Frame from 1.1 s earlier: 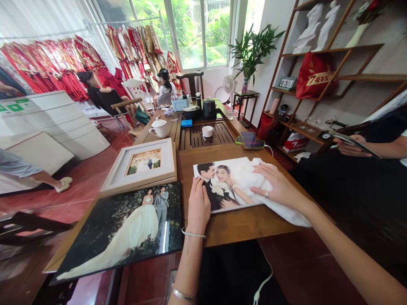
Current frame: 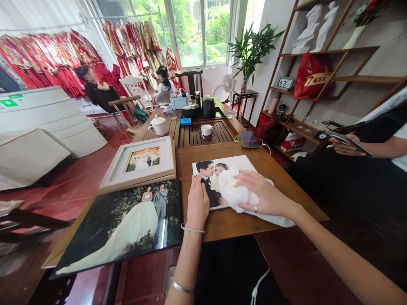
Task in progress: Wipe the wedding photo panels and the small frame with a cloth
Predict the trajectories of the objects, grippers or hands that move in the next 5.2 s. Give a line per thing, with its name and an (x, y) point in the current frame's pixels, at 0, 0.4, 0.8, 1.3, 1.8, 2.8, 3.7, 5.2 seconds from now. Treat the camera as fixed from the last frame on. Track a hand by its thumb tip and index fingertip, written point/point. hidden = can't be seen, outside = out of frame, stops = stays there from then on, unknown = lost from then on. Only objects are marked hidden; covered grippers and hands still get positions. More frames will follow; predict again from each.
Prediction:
white cloth: (245, 197) (253, 180) (230, 183) (248, 181) (225, 186) (224, 184) (229, 177) (238, 193)
right hand: (239, 203)/(236, 187) (237, 175)/(238, 164) (222, 191)/(220, 176) (234, 181)/(233, 168) (215, 194)/(212, 180) (215, 198)/(213, 179) (215, 183)/(215, 167) (229, 197)/(227, 181)

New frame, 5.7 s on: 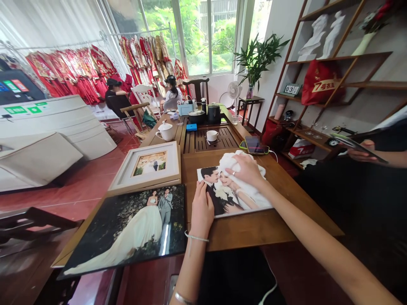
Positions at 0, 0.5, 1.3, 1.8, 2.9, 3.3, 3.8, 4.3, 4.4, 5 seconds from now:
white cloth: (238, 172) (252, 204) (227, 188) (218, 180) (260, 184) (255, 202) (255, 179) (272, 209) (252, 205) (271, 207)
left hand: (206, 193)/(209, 181) (206, 193)/(209, 182) (203, 193)/(203, 179) (201, 186)/(196, 177) (219, 195)/(218, 184) (214, 194)/(213, 184) (216, 195)/(214, 185) (210, 192)/(213, 184) stops
right hand: (226, 170)/(230, 161) (239, 206)/(238, 190) (218, 195)/(217, 179) (208, 186)/(208, 173) (244, 178)/(245, 166) (240, 202)/(240, 188) (241, 171)/(243, 161) (245, 203)/(246, 188) (236, 205)/(237, 190) (247, 192)/(250, 181)

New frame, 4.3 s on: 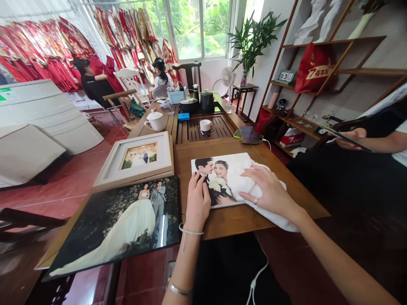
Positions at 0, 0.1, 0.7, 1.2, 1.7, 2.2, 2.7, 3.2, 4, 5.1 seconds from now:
white cloth: (265, 197) (246, 194) (264, 194) (231, 178) (250, 176) (222, 194) (250, 184) (232, 185) (230, 174) (227, 175)
left hand: (204, 184)/(207, 175) (203, 184)/(207, 175) (201, 184)/(206, 177) (203, 184)/(206, 177) (202, 183)/(206, 177) (196, 179)/(194, 169) (201, 181)/(203, 173) (202, 188)/(204, 177) (202, 188)/(204, 175) (199, 181)/(200, 172)
right hand: (239, 192)/(240, 178) (230, 195)/(231, 180) (241, 182)/(244, 170) (219, 183)/(219, 163) (233, 173)/(234, 157) (215, 208)/(206, 190) (240, 188)/(235, 171) (224, 193)/(219, 177) (219, 178)/(218, 163) (217, 180)/(215, 165)

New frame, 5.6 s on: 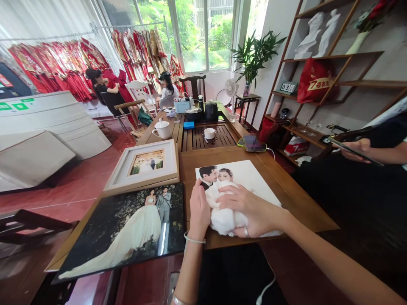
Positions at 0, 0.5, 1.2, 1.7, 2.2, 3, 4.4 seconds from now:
white cloth: (233, 212) (267, 191) (247, 204) (249, 180) (247, 201) (240, 201) (233, 184)
left hand: (200, 186)/(201, 178) (209, 191)/(209, 182) (205, 191)/(209, 185) (205, 190)/(209, 185) (207, 193)/(207, 181) (209, 192)/(210, 183) (202, 188)/(203, 180)
right hand: (234, 232)/(219, 213) (249, 186)/(248, 171) (242, 209)/(237, 190) (234, 178)/(235, 166) (235, 197)/(233, 182) (233, 206)/(230, 190) (224, 189)/(221, 176)

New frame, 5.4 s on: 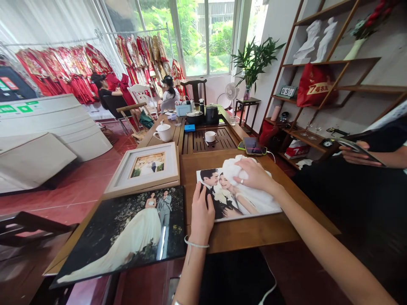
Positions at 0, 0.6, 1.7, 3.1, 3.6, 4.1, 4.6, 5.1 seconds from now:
white cloth: (247, 181) (258, 210) (247, 211) (262, 188) (272, 201) (220, 191) (243, 210) (237, 182)
left hand: (208, 194)/(208, 184) (206, 196)/(208, 184) (202, 190)/(203, 183) (202, 197)/(200, 181) (202, 197)/(200, 182) (199, 190)/(195, 180) (205, 193)/(207, 185) (204, 196)/(207, 185)
right hand: (234, 178)/(232, 168) (254, 215)/(245, 198) (243, 218)/(236, 202) (245, 181)/(245, 171) (252, 194)/(250, 181) (211, 193)/(209, 179) (243, 220)/(233, 203) (223, 182)/(222, 171)

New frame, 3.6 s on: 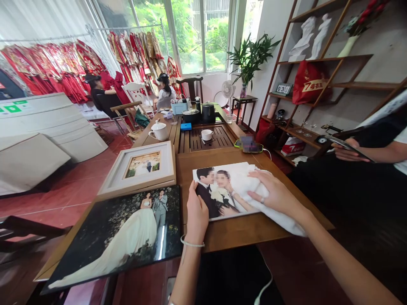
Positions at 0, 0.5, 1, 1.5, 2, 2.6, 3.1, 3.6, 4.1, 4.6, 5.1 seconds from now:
white cloth: (267, 198) (216, 189) (238, 209) (232, 181) (242, 207) (222, 182) (224, 202) (277, 194) (293, 200) stops
small white wedding photo panel: (231, 190) (232, 190) (231, 190) (232, 190) (232, 190) (229, 190) (231, 191) (230, 195) (211, 194) (231, 162) (238, 173)
left hand: (198, 196)/(196, 181) (195, 189)/(191, 179) (201, 192)/(203, 184) (201, 195)/(204, 184) (200, 196)/(201, 183) (196, 192)/(193, 183) (194, 191)/(192, 185) (204, 190)/(199, 189) (187, 179)/(176, 179) (199, 180)/(193, 173) (201, 193)/(198, 186)
right hand: (248, 191)/(246, 178) (207, 192)/(205, 178) (239, 218)/(229, 202) (219, 181)/(218, 169) (246, 218)/(236, 200) (217, 187)/(213, 174) (224, 210)/(218, 194) (266, 182)/(263, 170) (218, 229)/(215, 201) (247, 180)/(250, 165) (266, 178)/(271, 164)

